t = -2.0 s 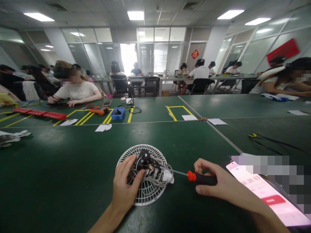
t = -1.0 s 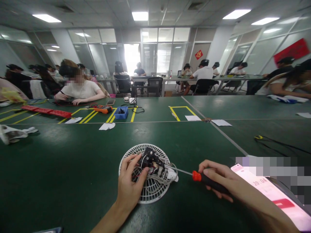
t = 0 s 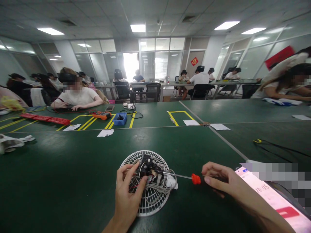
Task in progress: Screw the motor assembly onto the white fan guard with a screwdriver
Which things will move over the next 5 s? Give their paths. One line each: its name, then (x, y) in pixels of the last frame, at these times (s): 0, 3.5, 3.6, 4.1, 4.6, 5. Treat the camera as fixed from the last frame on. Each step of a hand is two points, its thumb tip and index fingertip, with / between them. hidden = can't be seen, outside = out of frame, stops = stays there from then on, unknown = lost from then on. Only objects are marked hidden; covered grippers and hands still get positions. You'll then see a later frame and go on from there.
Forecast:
right hand: (200, 176)/(203, 177) (197, 170)/(196, 179) (199, 172)/(198, 177) (202, 185)/(203, 178) (199, 173)/(196, 179) (201, 181)/(201, 177)

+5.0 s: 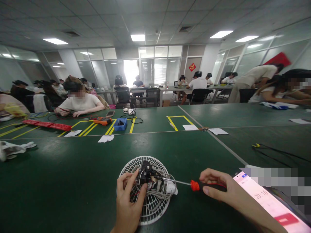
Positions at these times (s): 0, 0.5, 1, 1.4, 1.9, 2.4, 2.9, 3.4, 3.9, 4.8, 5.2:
red and black screwdriver: (195, 186) (195, 191) (194, 188) (194, 189) (195, 194) (195, 193) stops
right hand: (199, 187)/(200, 183) (197, 190)/(198, 190) (194, 183)/(198, 194) (197, 191)/(201, 194) (196, 201)/(200, 200) (200, 207)/(202, 195) (198, 205)/(202, 192) (194, 197)/(194, 189) (194, 186)/(198, 198) (196, 185)/(197, 195) (197, 184)/(199, 196)

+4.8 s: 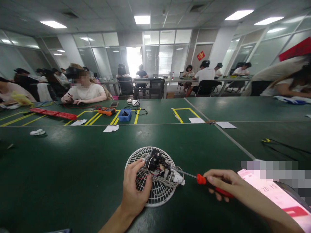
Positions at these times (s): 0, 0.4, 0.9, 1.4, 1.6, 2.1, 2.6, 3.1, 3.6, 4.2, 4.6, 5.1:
red and black screwdriver: (201, 179) (202, 181) (201, 184) (201, 184) (201, 182) (202, 178) (199, 167) stops
left hand: (146, 174)/(144, 163) (147, 173)/(144, 162) (147, 175)/(146, 163) (146, 174)/(145, 164) (146, 174)/(145, 164) (147, 172)/(145, 163) (147, 172)/(143, 165) (132, 164)/(141, 164) (126, 171)/(140, 164) (135, 167)/(141, 164) (140, 169)/(141, 164) (141, 169)/(142, 164)
right hand: (203, 176)/(203, 185) (204, 175)/(205, 186) (202, 183)/(203, 188) (203, 181)/(202, 190) (207, 181)/(207, 182) (207, 182)/(206, 174) (206, 166)/(210, 161) (213, 156)/(210, 159) (215, 153)/(208, 162) (214, 154)/(208, 162) (215, 154)/(208, 162) (215, 154)/(209, 159)

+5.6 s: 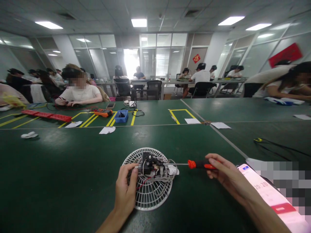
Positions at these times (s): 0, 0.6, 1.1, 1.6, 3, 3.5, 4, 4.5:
right hand: (208, 159)/(206, 157) (211, 152)/(200, 153) (211, 160)/(206, 158) (214, 164)/(211, 161) (213, 158)/(209, 146) (221, 163)/(211, 147) (202, 158)/(198, 160) (207, 165)/(208, 155)

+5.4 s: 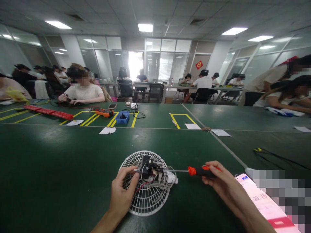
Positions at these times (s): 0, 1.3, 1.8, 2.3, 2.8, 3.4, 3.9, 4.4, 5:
right hand: (210, 164)/(208, 165) (211, 160)/(203, 167) (220, 167)/(211, 165) (212, 167)/(205, 165) (211, 163)/(203, 164) (207, 162)/(199, 167) (208, 170)/(203, 163) (208, 167)/(205, 156) (211, 165)/(205, 159)

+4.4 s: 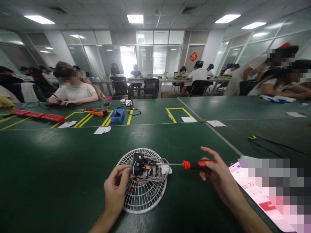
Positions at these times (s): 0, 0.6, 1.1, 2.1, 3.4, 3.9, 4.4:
right hand: (204, 158)/(201, 148) (207, 156)/(201, 151) (208, 162)/(202, 152) (207, 162)/(200, 154) (206, 155)/(197, 156) (207, 156)/(200, 155) (208, 155)/(202, 153)

